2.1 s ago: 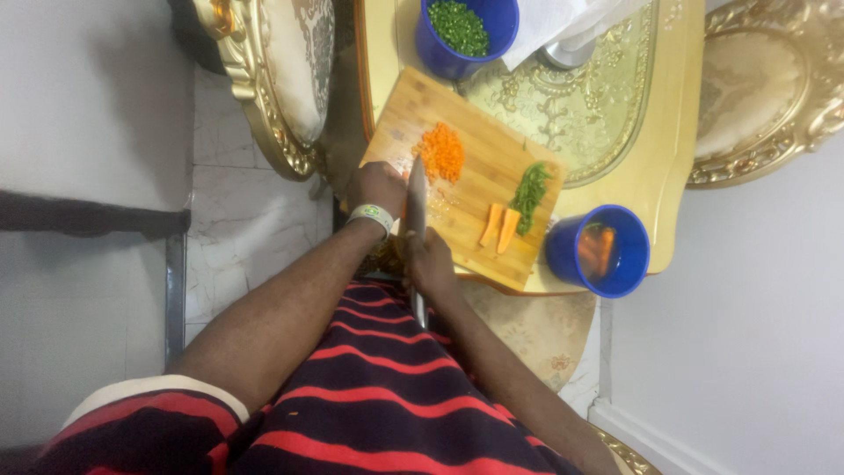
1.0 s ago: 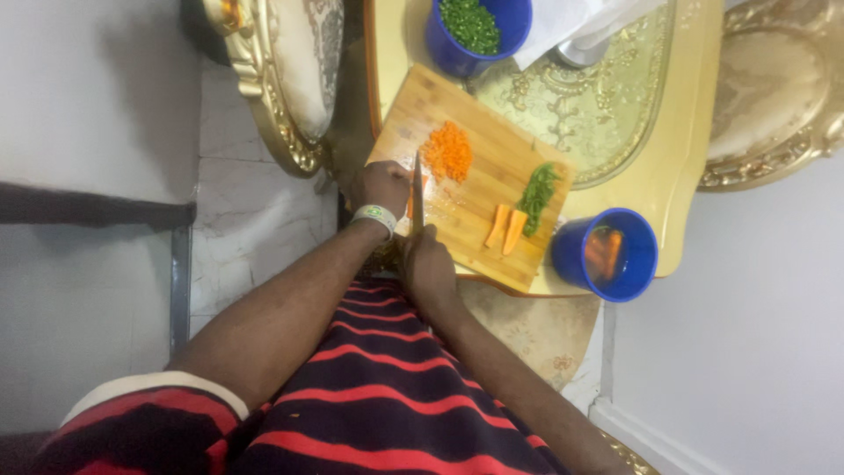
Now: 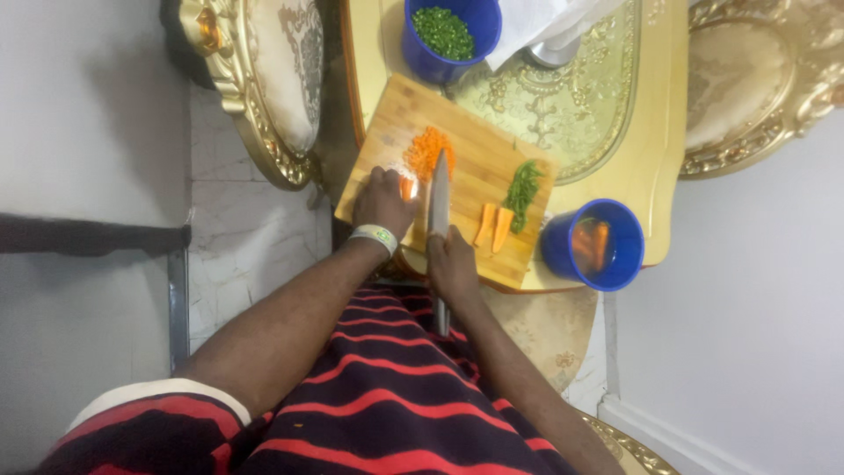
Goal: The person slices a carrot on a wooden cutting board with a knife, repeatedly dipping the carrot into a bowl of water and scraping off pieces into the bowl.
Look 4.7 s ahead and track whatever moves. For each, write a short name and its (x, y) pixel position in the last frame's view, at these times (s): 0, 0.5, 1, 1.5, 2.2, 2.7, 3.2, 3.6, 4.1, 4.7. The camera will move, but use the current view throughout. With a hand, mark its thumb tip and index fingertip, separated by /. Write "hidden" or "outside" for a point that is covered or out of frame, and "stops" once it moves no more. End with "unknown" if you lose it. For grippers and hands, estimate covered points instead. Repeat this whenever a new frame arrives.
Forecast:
kitchen knife: (439, 222) (416, 225) (417, 216) (414, 211) (408, 194) (403, 196) (406, 196) (407, 184) (400, 188) (395, 198)
bunch of thin carrot strips: (405, 189) (392, 183) (394, 185) (391, 187) (396, 182) (391, 181) (394, 184) (393, 184) (389, 187) (387, 187)
left hand: (415, 197)/(397, 183) (392, 191)/(391, 183) stops
right hand: (436, 232)/(439, 245) (416, 242)/(428, 245) (415, 231)/(426, 234) (415, 231)/(425, 234) (408, 217)/(418, 215) (403, 214)/(415, 218) (405, 213)/(416, 219) (407, 204)/(416, 206) (400, 206)/(412, 207) (400, 216)/(410, 216)

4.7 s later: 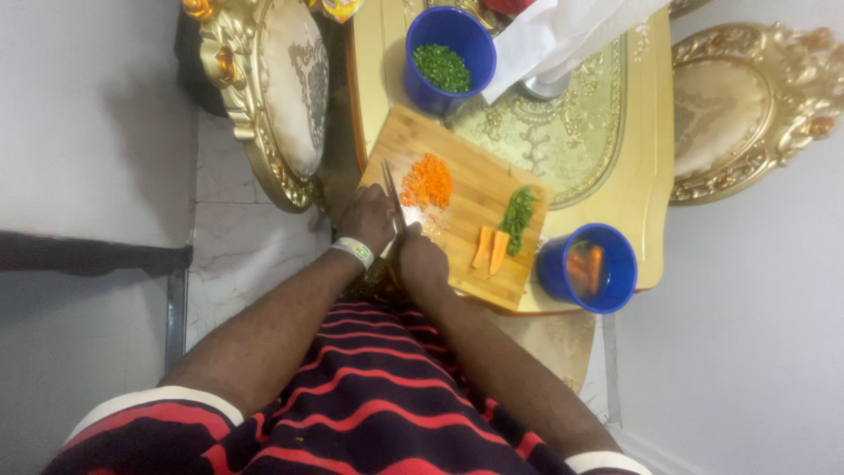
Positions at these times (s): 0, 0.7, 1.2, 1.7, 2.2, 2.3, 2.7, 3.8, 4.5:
kitchen knife: (401, 222) (403, 218) (396, 225) (396, 225) (395, 224) (392, 229) (389, 232) (390, 230) (416, 236)
left hand: (393, 215)/(393, 213) (388, 209)/(389, 213) (384, 208)/(388, 210) (375, 219)/(379, 215) (375, 216)/(372, 214) (375, 214)/(374, 214) (371, 216)/(373, 213) (369, 213)/(373, 216) (354, 192)/(354, 187)
right hand: (405, 239)/(414, 239) (403, 236)/(412, 239) (401, 234)/(409, 243) (399, 239)/(407, 244) (396, 241)/(407, 246) (395, 244)/(405, 248) (390, 248)/(400, 252) (392, 248)/(404, 252) (416, 247)/(428, 250)

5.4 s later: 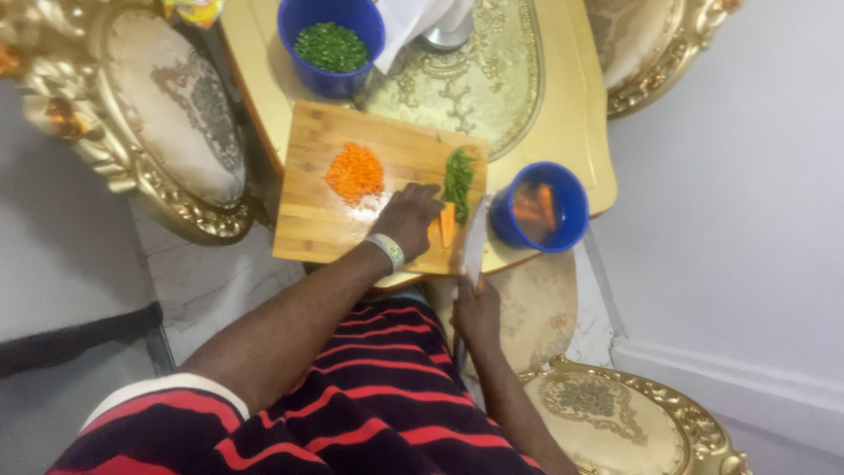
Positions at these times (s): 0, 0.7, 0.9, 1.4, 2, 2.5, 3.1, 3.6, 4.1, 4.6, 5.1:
kitchen knife: (471, 269) (390, 224) (359, 215) (433, 236) (424, 234) (429, 229) (423, 225) (424, 254) (429, 251) (414, 238) (411, 233)
narrow carrot slice: (434, 219) (333, 197) (316, 200) (413, 207) (413, 209) (418, 203) (414, 204) (416, 206) (409, 208) stops
left hand: (424, 223)/(435, 207) (348, 206)/(338, 195) (328, 203)/(312, 194) (415, 213)/(406, 199) (410, 215)/(409, 212) (415, 215)/(412, 210) (415, 212)/(416, 211) (411, 216)/(408, 214) (401, 218)/(399, 196) (401, 219)/(399, 212) (398, 216)/(399, 212)
right hand: (464, 271)/(457, 290) (379, 258)/(384, 256) (357, 234)/(366, 236) (429, 243)/(437, 253) (419, 247)/(431, 252) (421, 245)/(431, 252) (416, 240)/(427, 246) (424, 272)/(431, 280) (421, 263)/(434, 264) (409, 266)/(427, 221) (403, 262)/(424, 214)

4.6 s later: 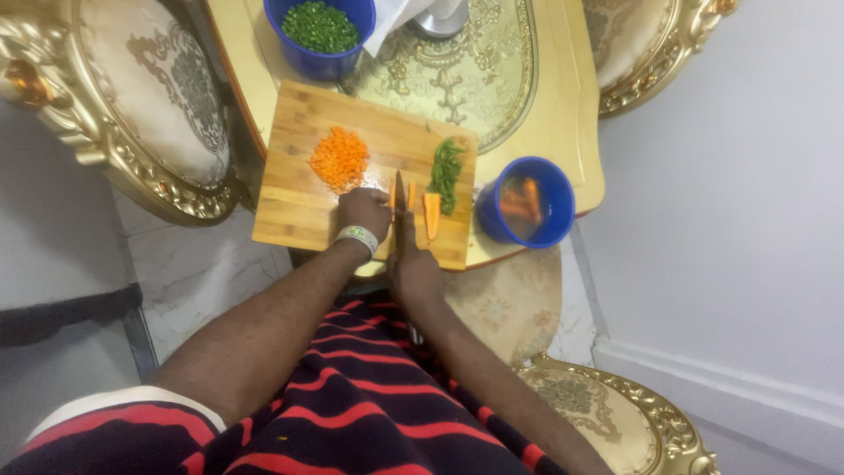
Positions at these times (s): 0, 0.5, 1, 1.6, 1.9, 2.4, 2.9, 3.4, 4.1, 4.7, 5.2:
kitchen knife: (401, 227) (398, 221) (399, 213) (407, 264) (408, 267) (422, 247) (401, 220) (399, 216) (447, 262) (421, 232) (408, 221)
left hand: (389, 207)/(387, 200) (386, 204)/(387, 201) (392, 208)/(390, 208) (389, 218)/(385, 213) (392, 215)/(391, 207) (395, 210)/(390, 200) (389, 207)/(388, 199) (396, 202)/(390, 199) (387, 199)/(399, 187) (398, 190)/(386, 192) (390, 185)/(388, 188)
right hand: (395, 255)/(415, 209) (390, 251)/(412, 203) (382, 242)/(410, 193) (407, 305)/(418, 250) (407, 303)/(415, 250) (407, 279)/(431, 224) (398, 245)/(406, 194) (390, 251)/(410, 200) (436, 290)/(466, 252) (416, 256)/(439, 223) (405, 248)/(422, 208)

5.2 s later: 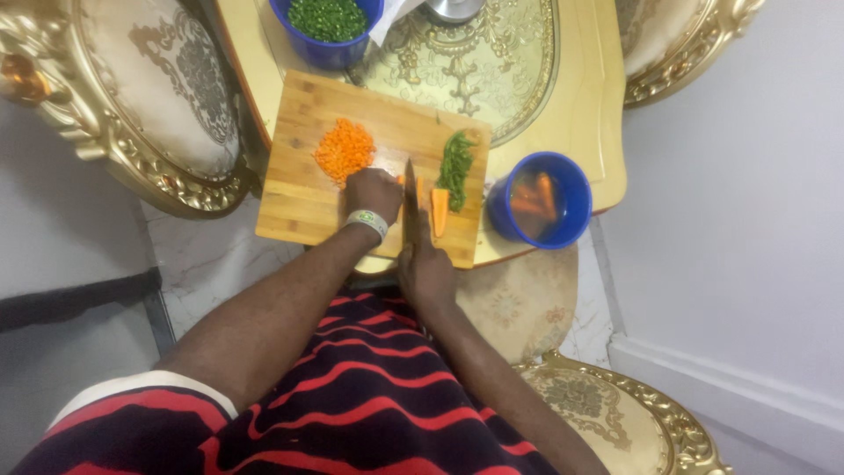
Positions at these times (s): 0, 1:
kitchen knife: (411, 222) (410, 247)
right hand: (407, 250)/(426, 208) (413, 275)/(426, 235)

